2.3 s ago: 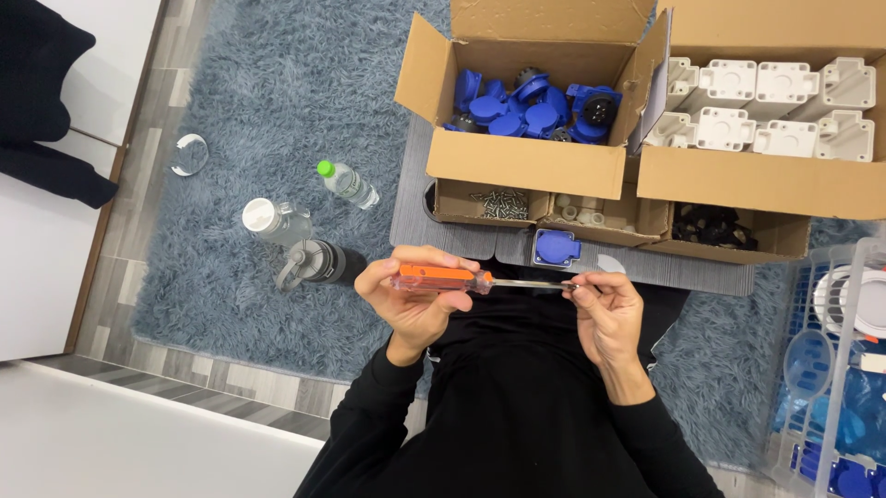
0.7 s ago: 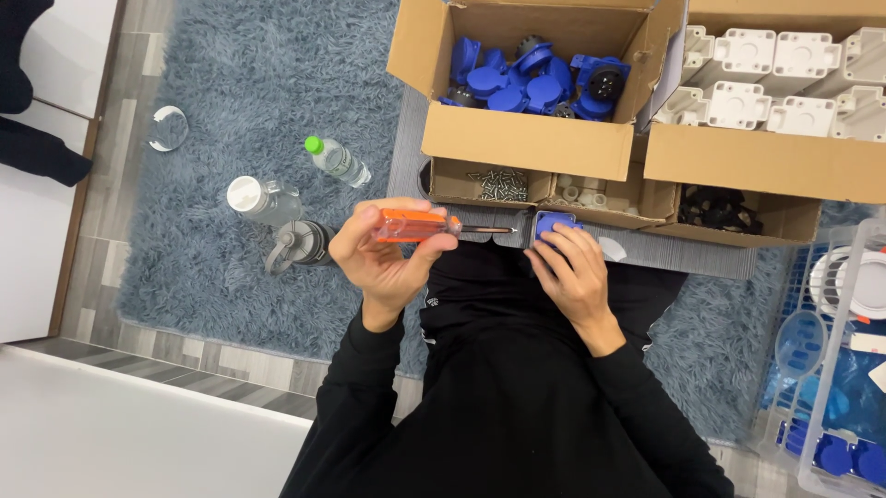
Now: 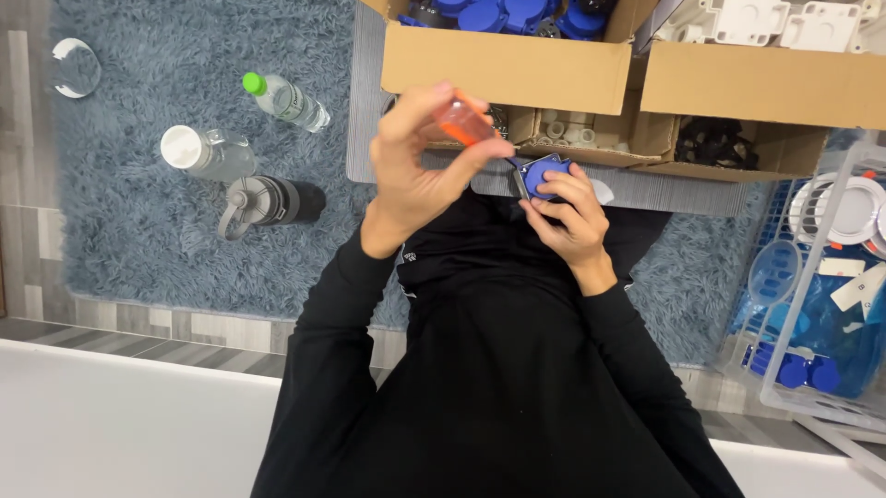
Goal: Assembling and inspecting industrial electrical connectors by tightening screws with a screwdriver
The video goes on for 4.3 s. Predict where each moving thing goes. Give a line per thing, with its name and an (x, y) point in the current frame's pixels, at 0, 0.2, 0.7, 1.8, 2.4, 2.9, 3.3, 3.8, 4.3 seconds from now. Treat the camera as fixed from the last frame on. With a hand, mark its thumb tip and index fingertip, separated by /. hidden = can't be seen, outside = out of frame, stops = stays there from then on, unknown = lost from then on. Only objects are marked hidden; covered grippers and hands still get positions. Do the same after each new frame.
orange-handled screwdriver: (478, 133) (502, 131) (533, 136) (543, 144) (553, 136) (549, 142) (544, 143) (552, 150) (552, 145)
left hand: (503, 148)/(448, 92) (535, 153)/(492, 87) (543, 126)/(561, 90) (543, 137)/(582, 102) (562, 141)/(589, 97) (550, 137)/(584, 105) (552, 142)/(583, 105) (552, 136)/(593, 116) (551, 139)/(593, 105)

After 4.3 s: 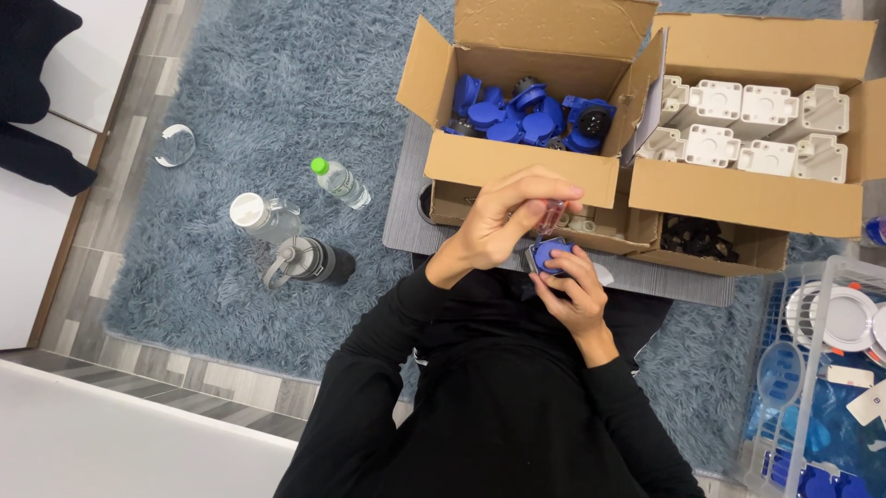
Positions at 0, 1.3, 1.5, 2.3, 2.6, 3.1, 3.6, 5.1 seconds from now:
orange-handled screwdriver: (552, 217) (550, 212) (545, 208) (545, 213) (543, 213) (537, 218) stops
left hand: (551, 212)/(582, 191) (550, 211)/(579, 180) (563, 213)/(573, 178) (543, 212)/(571, 184) (548, 214)/(568, 180) (539, 223)/(557, 188) (544, 236)/(550, 193) (532, 224)/(550, 193)

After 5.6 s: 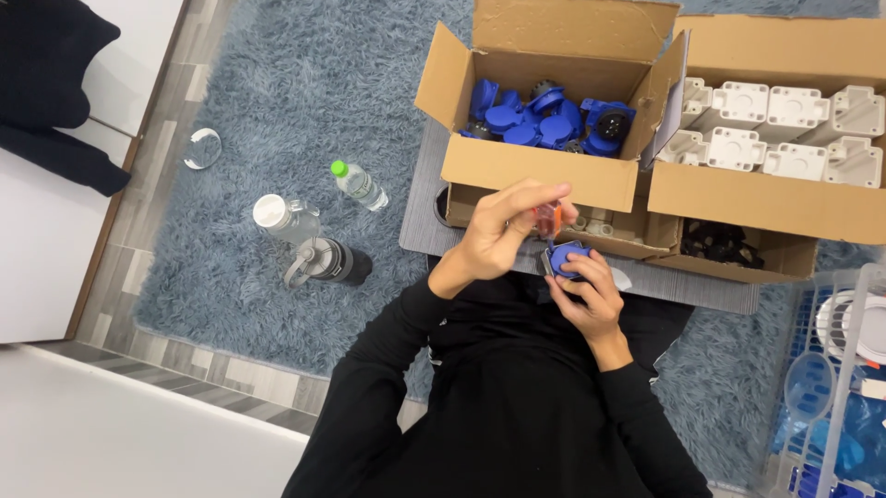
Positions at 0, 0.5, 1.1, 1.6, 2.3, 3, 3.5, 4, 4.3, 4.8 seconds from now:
orange-handled screwdriver: (550, 221) (550, 223) (558, 225) (547, 277) hidden hidden (589, 329) stops
blue and white socket connector: (565, 260) (566, 261) (568, 262) (576, 262) (565, 263) (559, 302) (554, 293) (557, 300) (546, 304) (561, 297)
left hand: (542, 219)/(571, 193) (547, 223)/(571, 194) (570, 250)/(581, 193) (560, 288)/(576, 254) (532, 318)/(546, 326) (532, 297)/(557, 267) (550, 319)/(552, 261) (554, 337)/(557, 260) (540, 318)/(552, 267) (553, 333)/(555, 262)
right hand: (548, 275)/(557, 281) (548, 275)/(557, 281) (549, 276)/(558, 282) (552, 279)/(561, 284) (553, 274)/(571, 261) (546, 319)/(567, 313) (567, 325)/(589, 286) (557, 325)/(580, 283) (552, 332)/(563, 294) (561, 319)/(582, 272)

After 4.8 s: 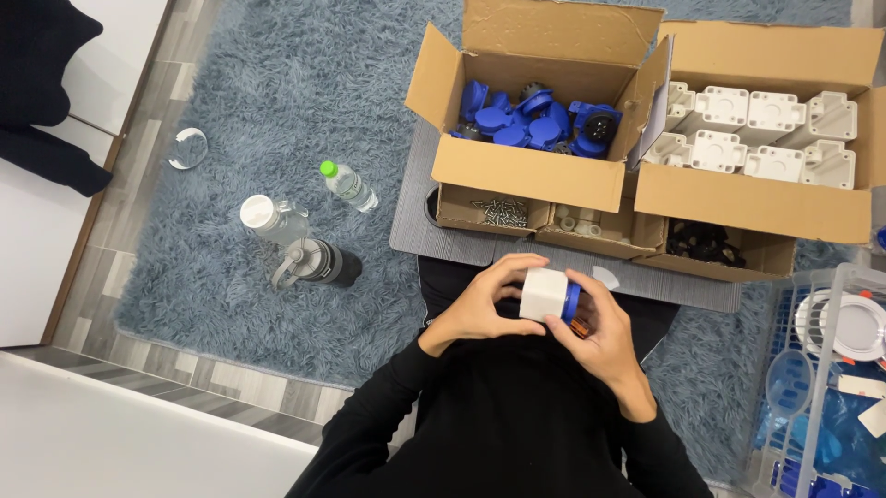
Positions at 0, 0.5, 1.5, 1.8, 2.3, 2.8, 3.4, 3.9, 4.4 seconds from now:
blue and white socket connector: (550, 296) (543, 307) (555, 301) (556, 295) (551, 303) (558, 296) (558, 300) (563, 298) (569, 303)
left hand: (542, 332)/(544, 261) (534, 320)/(541, 277) (542, 323)/(553, 275) (543, 336)/(554, 277) (543, 305)/(554, 267) (551, 329)/(556, 283) (542, 310)/(555, 266) (549, 333)/(559, 271) (556, 330)/(564, 288)
right hand: (550, 318)/(571, 272) (536, 336)/(561, 278) (553, 330)/(572, 280) (579, 302)/(578, 261) (553, 328)/(561, 291) (578, 306)/(584, 260) (556, 330)/(565, 306) (565, 313)/(581, 266) (558, 342)/(576, 272)

